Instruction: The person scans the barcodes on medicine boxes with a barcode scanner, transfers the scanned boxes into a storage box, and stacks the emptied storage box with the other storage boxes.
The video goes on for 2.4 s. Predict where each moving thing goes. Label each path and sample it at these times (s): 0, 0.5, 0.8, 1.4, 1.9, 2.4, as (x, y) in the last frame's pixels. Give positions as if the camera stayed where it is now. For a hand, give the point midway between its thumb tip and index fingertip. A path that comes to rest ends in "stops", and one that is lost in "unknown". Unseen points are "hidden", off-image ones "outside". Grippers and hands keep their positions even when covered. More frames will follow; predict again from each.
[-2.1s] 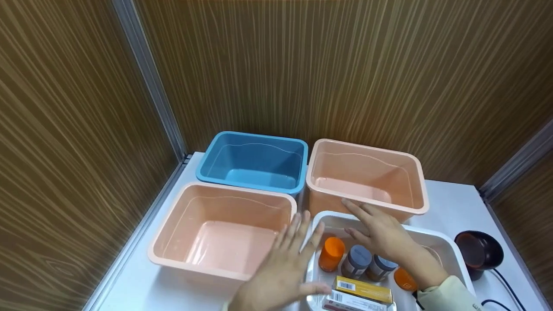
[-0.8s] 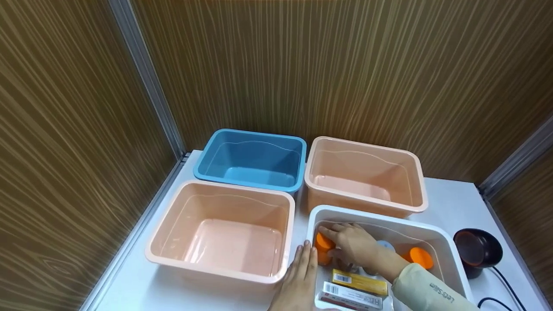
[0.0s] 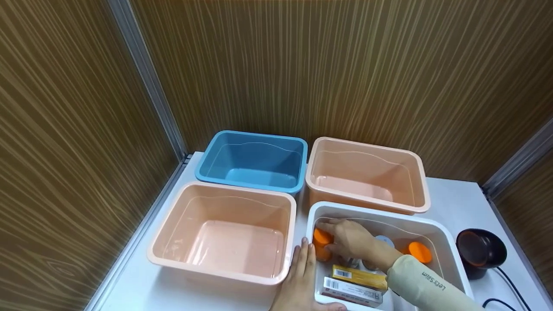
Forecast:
orange medicine bottle: (322, 244) (325, 234) (326, 227) (337, 202) (348, 191) (351, 188)
right hand: (323, 234) (327, 227) (330, 220) (345, 188) (356, 176) (358, 175)

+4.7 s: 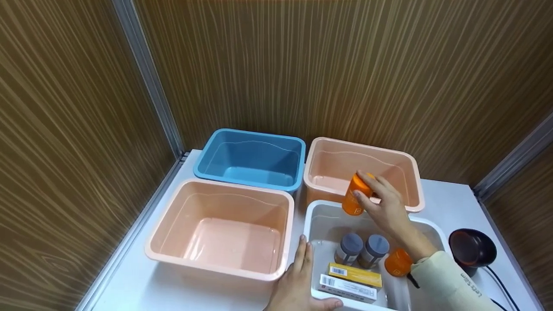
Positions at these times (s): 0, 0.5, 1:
orange medicine bottle: (357, 194) (361, 195) (387, 189)
right hand: (359, 182) (364, 182) (394, 175)

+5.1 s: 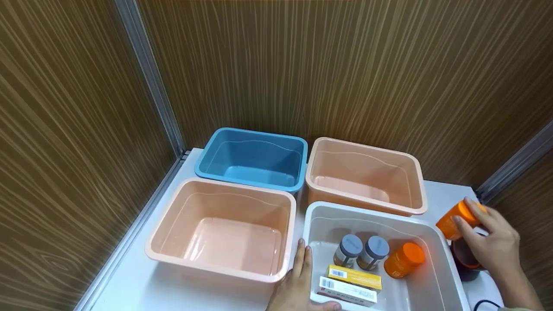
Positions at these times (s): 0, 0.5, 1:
orange medicine bottle: (458, 219) (434, 186) (392, 167)
right hand: (465, 205) (439, 172) (395, 151)

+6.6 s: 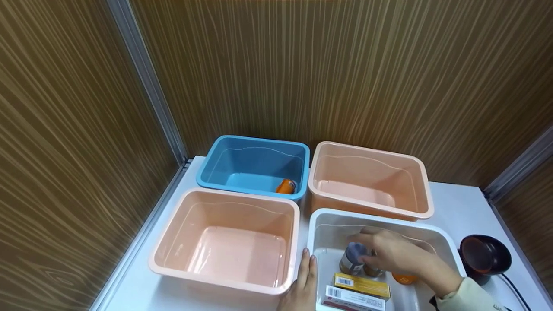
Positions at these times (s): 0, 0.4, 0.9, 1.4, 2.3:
gray-capped medicine bottle: (353, 258) (352, 260) (351, 259) (349, 255) (376, 201)
left hand: (316, 270) (321, 274) (317, 271) (328, 272) (335, 277)
right hand: (356, 250) (356, 258) (353, 255) (351, 248) (384, 192)

